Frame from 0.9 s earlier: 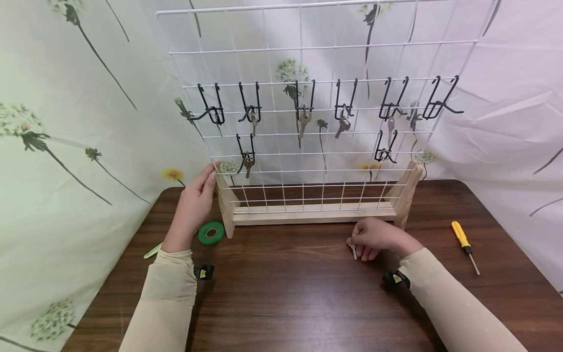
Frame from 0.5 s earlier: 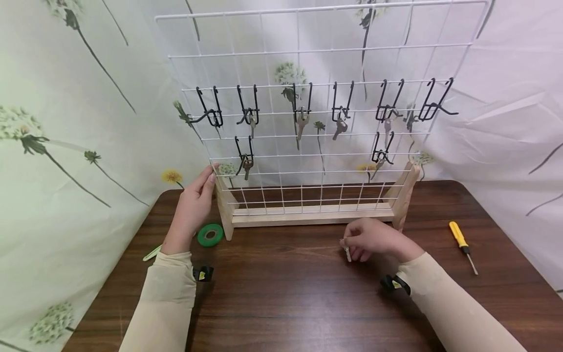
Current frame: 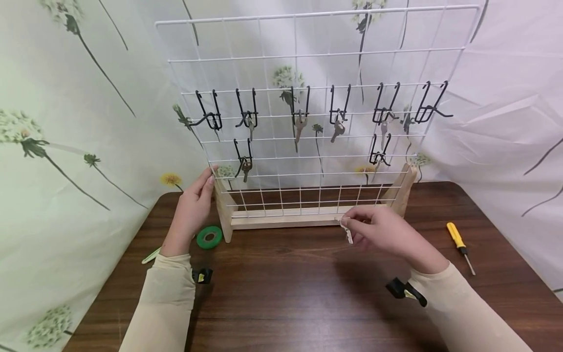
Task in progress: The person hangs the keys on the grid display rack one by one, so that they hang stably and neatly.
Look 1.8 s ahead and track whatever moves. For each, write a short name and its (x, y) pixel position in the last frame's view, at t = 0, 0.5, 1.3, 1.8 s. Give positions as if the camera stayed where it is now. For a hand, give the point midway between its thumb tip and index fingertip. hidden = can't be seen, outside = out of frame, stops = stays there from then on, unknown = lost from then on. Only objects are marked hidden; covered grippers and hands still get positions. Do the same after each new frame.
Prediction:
silver key on a ring: (348, 234) (401, 176) (436, 143) (433, 143)
right hand: (331, 226) (387, 160) (425, 127) (421, 125)

